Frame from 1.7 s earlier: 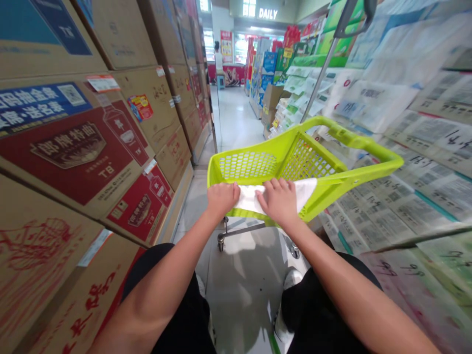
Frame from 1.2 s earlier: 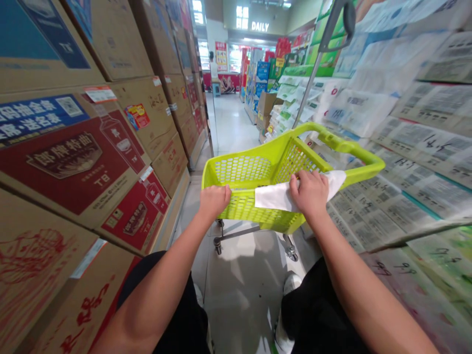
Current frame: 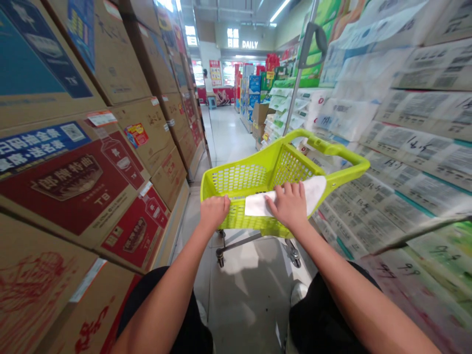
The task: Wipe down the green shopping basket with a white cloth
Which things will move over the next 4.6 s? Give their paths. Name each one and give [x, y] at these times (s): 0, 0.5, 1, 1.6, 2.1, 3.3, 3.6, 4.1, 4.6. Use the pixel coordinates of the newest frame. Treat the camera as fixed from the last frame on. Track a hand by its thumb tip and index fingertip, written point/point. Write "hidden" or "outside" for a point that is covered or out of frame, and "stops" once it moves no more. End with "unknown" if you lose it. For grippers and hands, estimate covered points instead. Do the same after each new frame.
white cloth: [288, 199] [277, 202] [262, 207] [277, 204] [295, 197] [295, 199] [274, 204] [287, 200] [269, 204]
left hand: [226, 197]/[221, 206] [221, 197]/[217, 205] [229, 200]/[224, 209] [234, 201]/[227, 207] [231, 196]/[225, 204] [234, 200]/[228, 207] stops
right hand: [266, 198]/[275, 192] [266, 200]/[272, 192] [245, 215]/[247, 199] [258, 196]/[259, 198] [270, 192]/[275, 195] [275, 190]/[278, 197] [253, 202]/[259, 202] [275, 195]/[275, 192] [269, 195]/[274, 198]

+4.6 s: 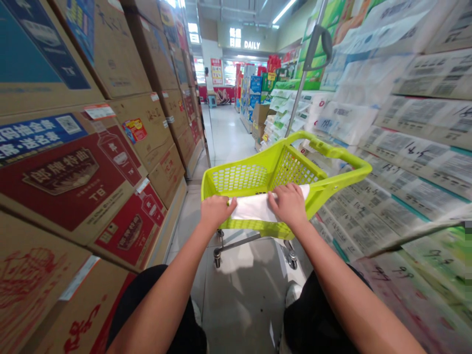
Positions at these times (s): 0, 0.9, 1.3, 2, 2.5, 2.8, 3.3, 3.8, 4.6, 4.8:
white cloth: [268, 205] [298, 198] [278, 203] [297, 198] [293, 195] [282, 202] [307, 195] [261, 207] [273, 201] [291, 195]
left hand: [234, 199]/[225, 206] [237, 203]/[230, 206] [235, 201]/[228, 206] [233, 201]/[227, 207] [233, 200]/[226, 206] [232, 200]/[226, 206] [225, 196]/[220, 203] [228, 198]/[222, 204] [233, 198]/[226, 205] [237, 199]/[227, 204]
right hand: [269, 195]/[273, 199] [281, 191]/[287, 196] [263, 197]/[269, 198] [280, 187]/[283, 194] [278, 187]/[280, 194] [264, 195]/[267, 200] [289, 186]/[292, 193] [246, 208]/[250, 195] [259, 203]/[262, 192] [272, 194]/[277, 189]

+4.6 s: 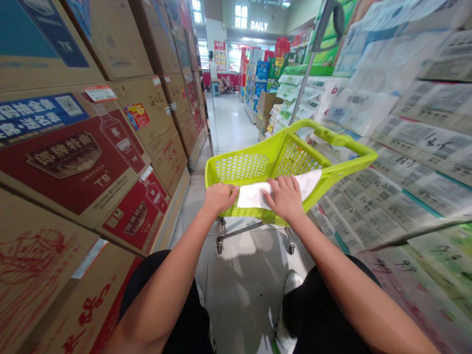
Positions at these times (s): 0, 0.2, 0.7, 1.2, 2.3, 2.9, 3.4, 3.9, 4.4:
white cloth: [279, 192] [298, 186] [289, 190] [270, 194] [277, 193] [276, 192] [277, 191] [280, 194] [281, 193]
left hand: [238, 187]/[230, 195] [242, 188]/[231, 194] [240, 189]/[230, 194] [242, 189]/[232, 194] [242, 194]/[241, 193] [242, 199]/[240, 194] [231, 184]/[227, 191] [233, 187]/[226, 195] [232, 187]/[227, 195]
right hand: [264, 193]/[268, 182] [279, 184]/[283, 180] [274, 186]/[278, 184] [252, 201]/[256, 185] [311, 178]/[317, 191] [306, 167]/[312, 162] [257, 186]/[263, 188] [252, 196]/[260, 190] [254, 196]/[260, 189]

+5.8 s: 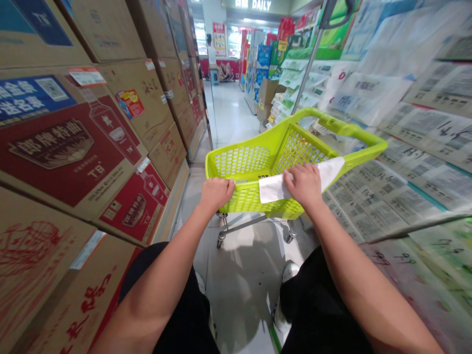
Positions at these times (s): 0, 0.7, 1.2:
white cloth: [301, 181] [317, 174] [346, 164]
left hand: [232, 181]/[226, 189] [227, 178]/[221, 186] [215, 172]/[213, 180]
right hand: [282, 174]/[285, 179] [302, 166]/[304, 170] [343, 162]/[340, 167]

